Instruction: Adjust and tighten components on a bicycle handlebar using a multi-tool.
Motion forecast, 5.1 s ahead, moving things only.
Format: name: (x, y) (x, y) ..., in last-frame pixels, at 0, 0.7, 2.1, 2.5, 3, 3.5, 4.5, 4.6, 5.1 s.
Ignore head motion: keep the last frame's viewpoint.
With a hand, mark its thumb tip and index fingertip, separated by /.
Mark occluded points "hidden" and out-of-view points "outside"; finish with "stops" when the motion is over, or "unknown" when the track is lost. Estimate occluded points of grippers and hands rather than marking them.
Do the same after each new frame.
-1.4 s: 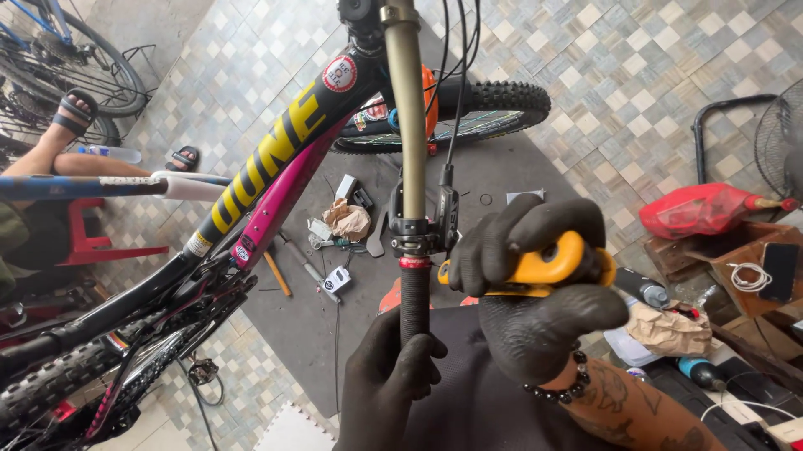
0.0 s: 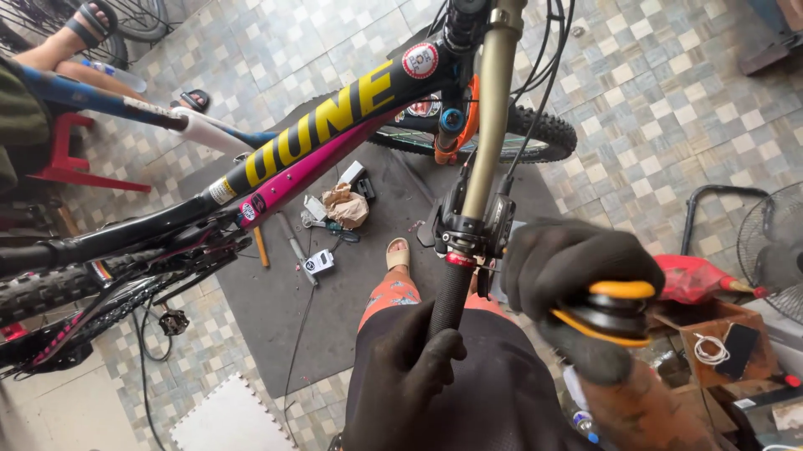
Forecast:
yellow folding multi-tool: (602, 311) (606, 278) (472, 120) (588, 180) (578, 191) (562, 183) (563, 228) (558, 219) (557, 212)
gold bicycle handlebar with black grip: (484, 163) (482, 165) (455, 174) (452, 150) (464, 158) (472, 147) (463, 149) (463, 145) (454, 151)
left hand: (452, 332)/(458, 328) (440, 328)/(457, 331) (444, 308)/(452, 285) (418, 289)/(426, 280) (485, 249)/(475, 230) (491, 230)/(476, 207) (505, 253)/(514, 197) (510, 243)/(502, 205) (507, 239)/(509, 205)
right hand: (566, 362)/(530, 313) (737, 262)/(572, 250) (444, 129)/(481, 65) (555, 149)/(554, 133) (679, 202)/(565, 162) (626, 155)/(558, 140) (524, 222)/(591, 194) (530, 232)/(589, 183) (551, 238)/(571, 169)

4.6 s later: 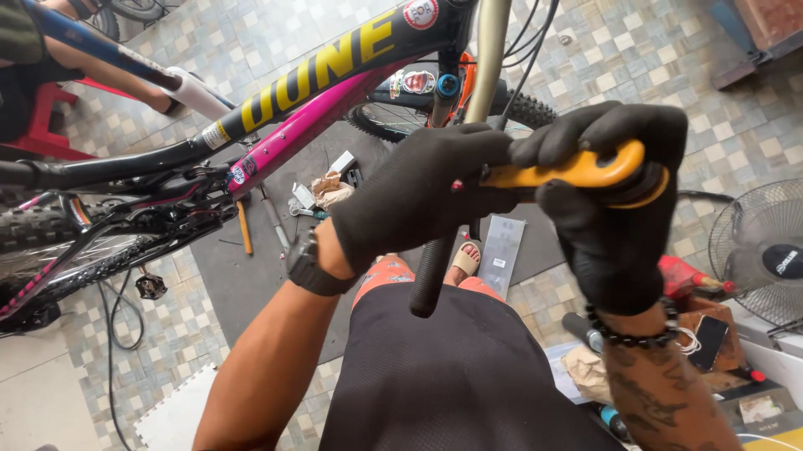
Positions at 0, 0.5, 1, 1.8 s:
yellow folding multi-tool: (577, 173) (565, 177) (555, 190) (504, 199)
gold bicycle handlebar with black grip: (478, 106) (467, 113) (464, 115) (440, 130)
left hand: (516, 207)/(510, 170) (512, 204)/(518, 169) (511, 221)/(532, 177) (410, 206)/(397, 181)
right hand: (549, 185)/(611, 138) (558, 202)/(582, 136) (573, 220)/(534, 177) (562, 206)/(512, 179)

